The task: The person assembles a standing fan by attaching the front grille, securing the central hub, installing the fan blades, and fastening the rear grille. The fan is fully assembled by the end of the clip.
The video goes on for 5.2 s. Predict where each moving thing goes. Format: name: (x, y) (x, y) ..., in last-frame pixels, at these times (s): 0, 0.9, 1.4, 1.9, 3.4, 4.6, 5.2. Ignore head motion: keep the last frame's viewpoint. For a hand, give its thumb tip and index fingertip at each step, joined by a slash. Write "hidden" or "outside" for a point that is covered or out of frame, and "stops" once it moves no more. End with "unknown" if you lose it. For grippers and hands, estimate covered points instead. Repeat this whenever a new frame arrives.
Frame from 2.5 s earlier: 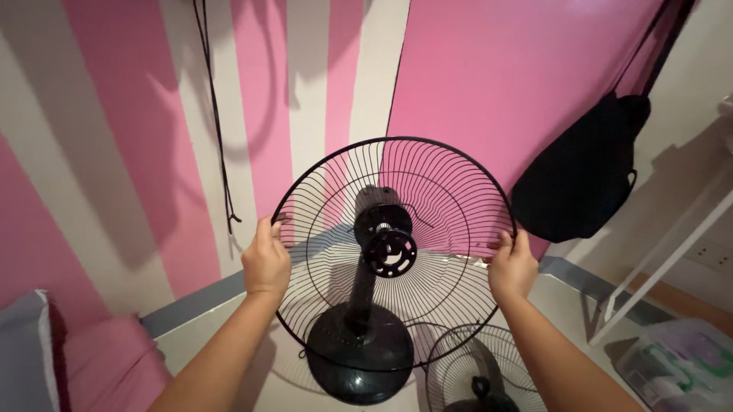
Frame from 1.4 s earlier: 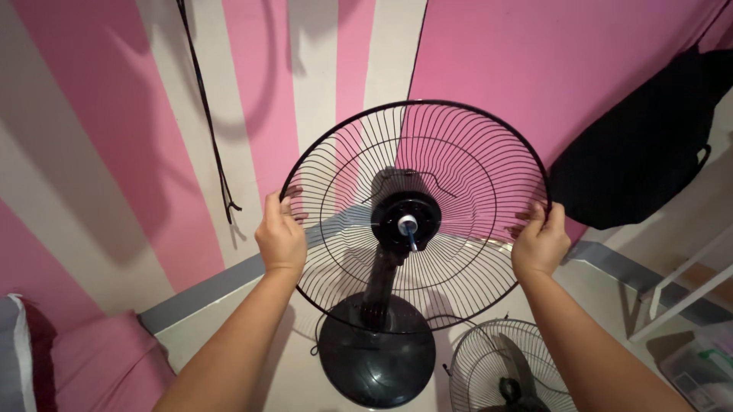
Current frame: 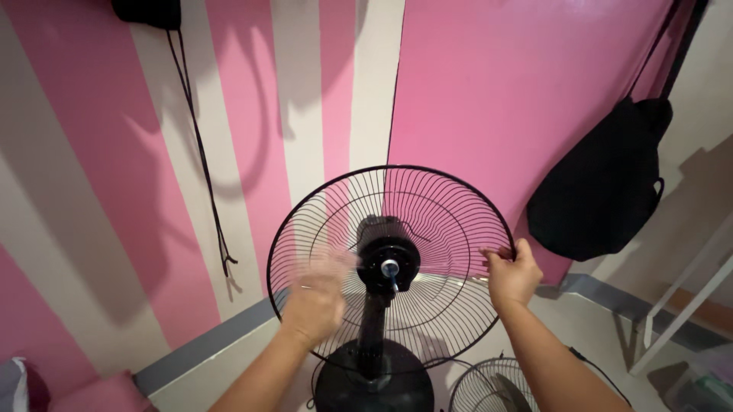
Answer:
left hand: (336, 297)/(351, 255) (370, 306)/(393, 262) (368, 303)/(395, 266) (368, 305)/(395, 266) (373, 305)/(396, 273) (377, 308)/(392, 270) (387, 309)/(389, 272)
right hand: (487, 248)/(501, 256) (410, 288)/(409, 248) (409, 288)/(406, 250) (405, 289)/(399, 251) (396, 297)/(394, 245) (442, 355)/(428, 329) outside

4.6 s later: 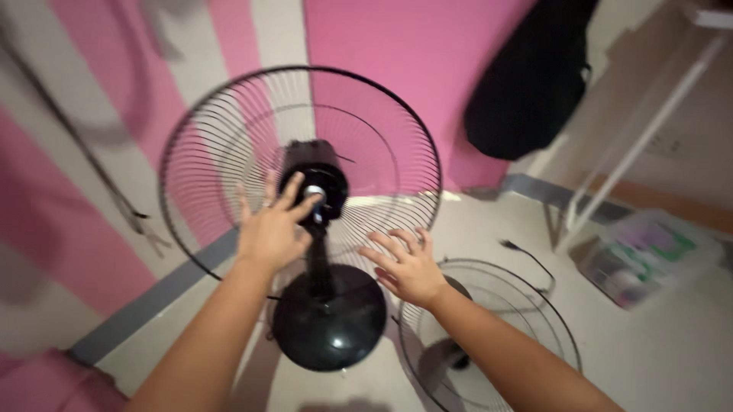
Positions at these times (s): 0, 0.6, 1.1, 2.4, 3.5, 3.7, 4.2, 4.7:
black wire rear fan grille: (307, 187) (304, 188) (303, 187) (315, 205) (315, 205) (315, 205) (323, 207) (322, 206)
black plastic locking nut: hidden (458, 321) (459, 314) hidden (360, 256) (325, 236) (326, 212) (339, 249)
left hand: (307, 238)/(317, 196) (318, 238)/(316, 199) (322, 238)/(316, 199) (457, 341)/(451, 313) (360, 270)/(349, 232) (318, 257)/(311, 222) (310, 222)/(294, 203) (312, 210)/(295, 196)
right hand: (380, 273)/(362, 252) (491, 324)/(491, 323) (462, 332)/(463, 334) (461, 330)/(463, 317) (358, 273)/(350, 227) (321, 259)/(319, 208) (314, 229)/(325, 189) (335, 224)/(324, 226)

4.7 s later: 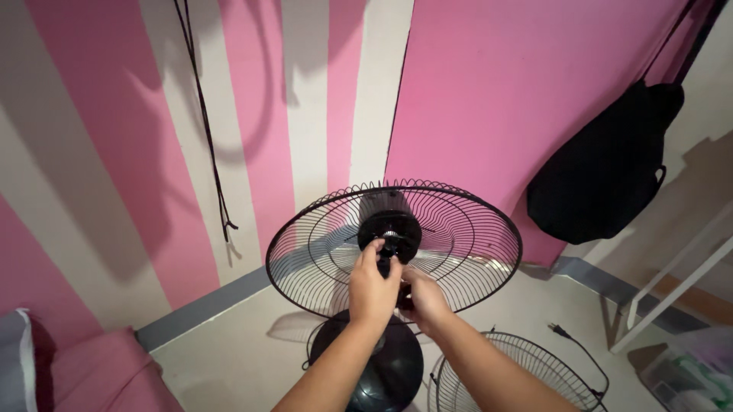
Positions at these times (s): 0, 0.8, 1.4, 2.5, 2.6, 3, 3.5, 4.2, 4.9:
black plastic locking nut: (405, 296) (430, 244) (431, 218) (443, 172) (446, 176) (451, 176) (439, 175) (448, 175) (449, 177)
left hand: (394, 257)/(380, 241) (390, 261)/(388, 236) (394, 273)/(393, 243) (387, 275)/(375, 235) (385, 274)/(375, 236) (383, 276)/(371, 235) (382, 277)/(363, 235) (380, 283)/(375, 237) (389, 266)/(399, 225)
right hand: (405, 272)/(393, 271) (414, 237)/(424, 229) (444, 177)/(419, 187) (457, 147)/(445, 150) (460, 150)/(447, 153) (469, 151)/(458, 154) (455, 147)/(444, 151) (467, 148)/(457, 153) (469, 147)/(457, 156)

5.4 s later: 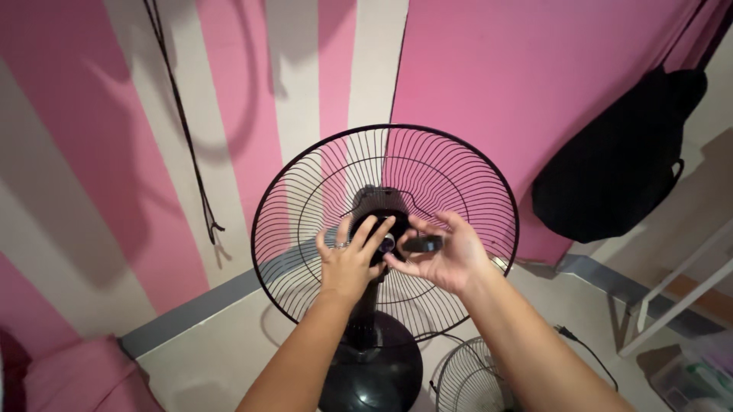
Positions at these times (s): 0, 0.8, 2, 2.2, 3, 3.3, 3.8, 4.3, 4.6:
black plastic locking nut: (421, 244) (392, 275) (389, 249) stops
right hand: (433, 215)/(413, 219) (369, 303)/(378, 263) (387, 267)/(386, 236) (380, 270)/(386, 239) (384, 262)/(398, 231) (386, 263)/(394, 232) (384, 267)/(390, 235) (387, 265)/(390, 236) (396, 264)/(384, 237)

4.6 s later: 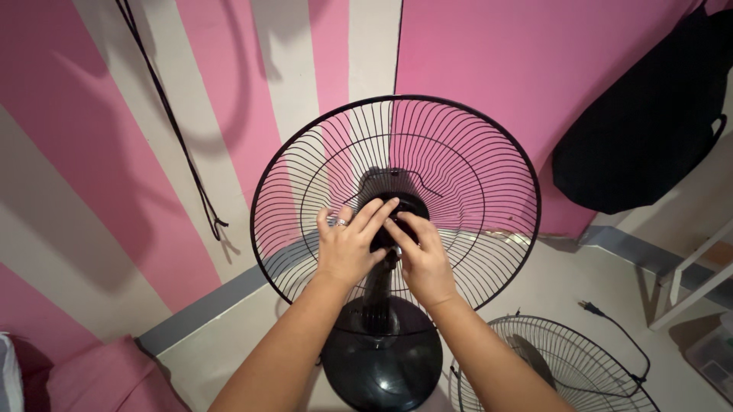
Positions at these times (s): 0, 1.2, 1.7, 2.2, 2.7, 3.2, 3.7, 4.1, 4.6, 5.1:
left hand: (385, 252)/(394, 199) (379, 253)/(380, 207) (382, 249)/(386, 212) (384, 256)/(386, 213) (380, 254)/(384, 212) (379, 256)/(387, 213) (381, 254)/(387, 210) (379, 256)/(388, 215) (376, 255)/(387, 207) (377, 256)/(386, 204)
right hand: (403, 248)/(388, 219) (375, 244)/(407, 226) (376, 241)/(414, 238) (385, 254)/(397, 216) (376, 246)/(407, 227) (378, 248)/(407, 224) (379, 243)/(408, 231) (382, 252)/(399, 216) (378, 245)/(408, 232) (378, 247)/(408, 214)

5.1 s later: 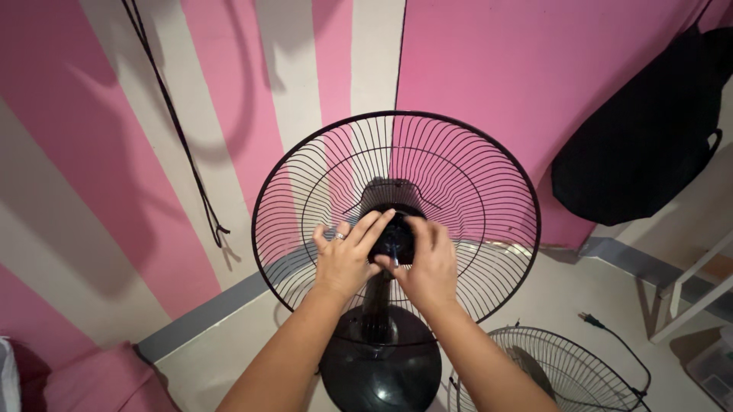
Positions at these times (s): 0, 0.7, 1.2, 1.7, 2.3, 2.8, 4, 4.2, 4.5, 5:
right hand: (381, 256)/(411, 223) (380, 265)/(407, 231) (390, 261)/(411, 250) (399, 259)/(418, 233) (401, 260)/(404, 240) (397, 257)/(411, 234) (386, 261)/(410, 241) (389, 262)/(417, 235) (388, 262)/(419, 234) (383, 257)/(403, 232)

